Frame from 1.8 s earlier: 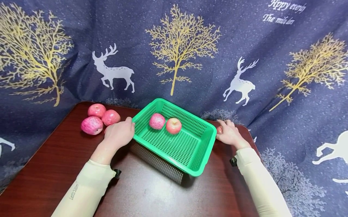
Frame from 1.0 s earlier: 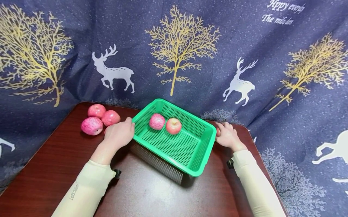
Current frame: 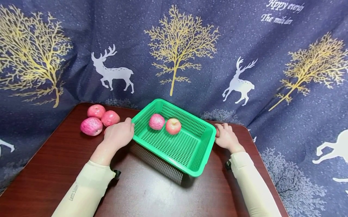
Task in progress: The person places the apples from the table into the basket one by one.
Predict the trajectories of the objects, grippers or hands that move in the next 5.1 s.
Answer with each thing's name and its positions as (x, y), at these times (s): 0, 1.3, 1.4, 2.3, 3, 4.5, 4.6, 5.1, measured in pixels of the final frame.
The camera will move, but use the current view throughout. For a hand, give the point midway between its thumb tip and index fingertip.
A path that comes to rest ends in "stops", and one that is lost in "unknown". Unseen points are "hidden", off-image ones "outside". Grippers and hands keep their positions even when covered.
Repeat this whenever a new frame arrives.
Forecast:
red-yellow apple: (220, 131) (220, 131) (220, 131) (220, 131) (221, 131) (226, 126) (226, 125) (227, 122)
right hand: (214, 130) (214, 131) (214, 131) (214, 131) (215, 131) (220, 125) (221, 124) (221, 122)

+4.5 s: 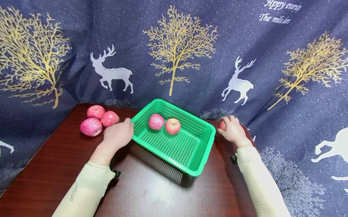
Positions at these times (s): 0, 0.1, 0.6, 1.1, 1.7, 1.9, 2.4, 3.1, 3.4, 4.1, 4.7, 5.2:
red-yellow apple: (225, 125) (225, 125) (226, 122) (226, 120) (223, 117) (222, 116) (218, 115) (213, 115) (211, 115) (207, 117) (203, 119) (200, 122)
right hand: (220, 125) (220, 124) (220, 121) (220, 119) (218, 116) (217, 115) (212, 114) (206, 114) (204, 114) (199, 115) (195, 119) (193, 121)

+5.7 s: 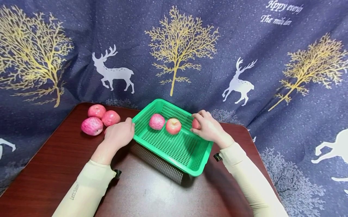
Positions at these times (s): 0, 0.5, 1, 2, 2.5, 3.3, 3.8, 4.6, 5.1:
red-yellow apple: (198, 124) (196, 126) (195, 127) (192, 131) (189, 132) (187, 133) stops
right hand: (191, 123) (189, 126) (188, 127) (184, 132) (182, 135) (181, 136) stops

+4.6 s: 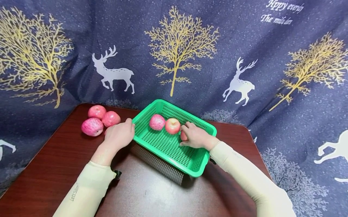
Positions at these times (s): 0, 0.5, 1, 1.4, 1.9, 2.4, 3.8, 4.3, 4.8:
right hand: (179, 138) (179, 138) (179, 138) (180, 138) (182, 136) (181, 136) (180, 134) (180, 133) (182, 130)

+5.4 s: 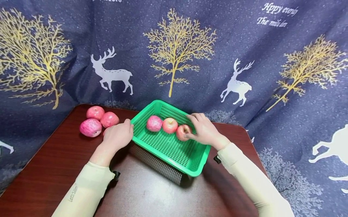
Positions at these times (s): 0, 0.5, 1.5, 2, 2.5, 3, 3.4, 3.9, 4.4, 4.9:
right hand: (186, 126) (190, 122) (203, 124) (211, 126) (213, 126) (212, 128) (211, 130) (210, 133) (208, 136) (210, 138)

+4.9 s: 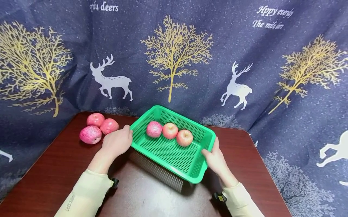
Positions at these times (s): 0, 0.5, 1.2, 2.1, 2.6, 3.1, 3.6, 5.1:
left hand: (127, 133) (128, 133) (119, 123) (112, 115) (110, 114) (104, 115) (101, 119) (97, 125)

